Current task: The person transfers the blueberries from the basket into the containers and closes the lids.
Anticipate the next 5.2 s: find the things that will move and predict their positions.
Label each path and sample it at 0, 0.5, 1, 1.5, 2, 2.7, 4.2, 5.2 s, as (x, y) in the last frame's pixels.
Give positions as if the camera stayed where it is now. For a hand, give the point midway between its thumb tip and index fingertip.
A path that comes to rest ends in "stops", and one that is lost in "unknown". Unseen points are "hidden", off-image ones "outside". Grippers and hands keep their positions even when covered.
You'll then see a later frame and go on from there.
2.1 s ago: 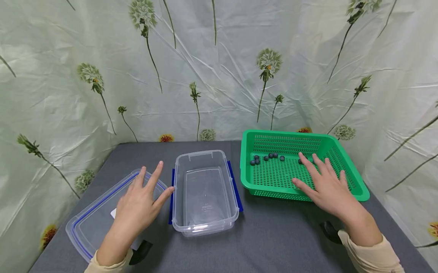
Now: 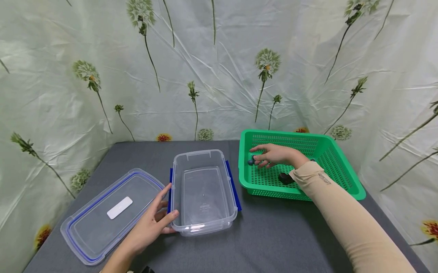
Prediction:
blueberry: (250, 162) (250, 162) (250, 162) (249, 161) (252, 156) (248, 147) (199, 155) (188, 170)
right hand: (251, 155) (248, 158) (248, 160) (248, 161) (250, 156) (247, 147) (198, 156) (186, 170)

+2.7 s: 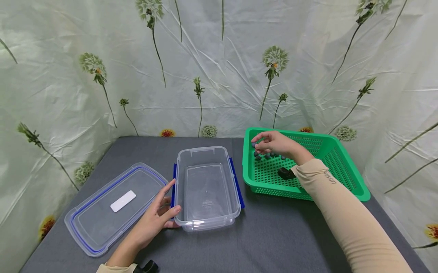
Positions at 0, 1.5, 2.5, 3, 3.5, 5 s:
blueberry: (253, 145) (204, 152) (192, 166) stops
right hand: (252, 145) (203, 153) (190, 167) (191, 164) (198, 156) (231, 136)

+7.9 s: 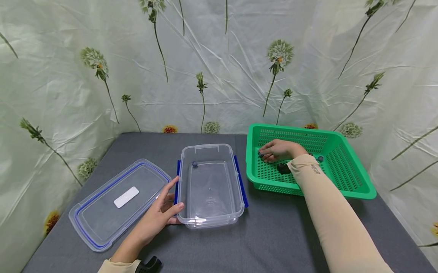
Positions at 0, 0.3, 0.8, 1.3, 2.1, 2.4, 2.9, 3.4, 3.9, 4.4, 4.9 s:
blueberry: hidden (262, 156) (261, 152) (258, 147) (249, 140) (241, 140) (220, 145) (205, 155) (196, 165) (198, 179) (198, 179)

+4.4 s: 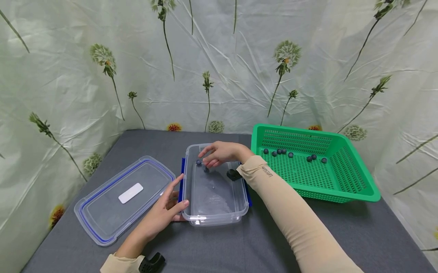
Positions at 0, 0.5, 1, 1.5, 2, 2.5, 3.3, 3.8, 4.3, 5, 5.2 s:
right hand: (199, 160) (205, 152) (214, 145) (228, 138) (240, 134) (255, 134) (266, 146) stops

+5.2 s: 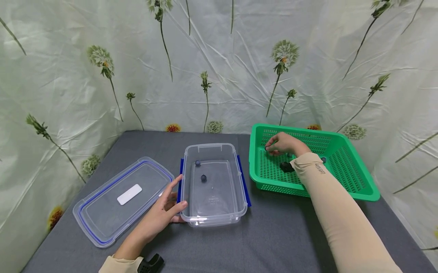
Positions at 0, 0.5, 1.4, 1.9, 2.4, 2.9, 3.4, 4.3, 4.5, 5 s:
blueberry: (267, 149) (265, 146) (255, 138) (246, 137) (231, 140) (217, 147) (203, 156) (198, 173) stops
right hand: (265, 149) (262, 146) (254, 138) (245, 137) (231, 141) (216, 149) (204, 157) (198, 159) (200, 157) (208, 152)

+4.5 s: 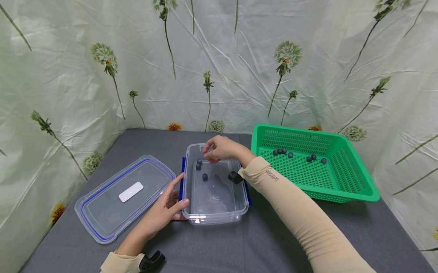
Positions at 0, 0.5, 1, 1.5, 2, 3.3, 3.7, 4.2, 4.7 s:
right hand: (202, 156) (210, 151) (222, 145) (233, 139) (244, 136) (275, 140) (276, 144) (274, 150) (274, 152)

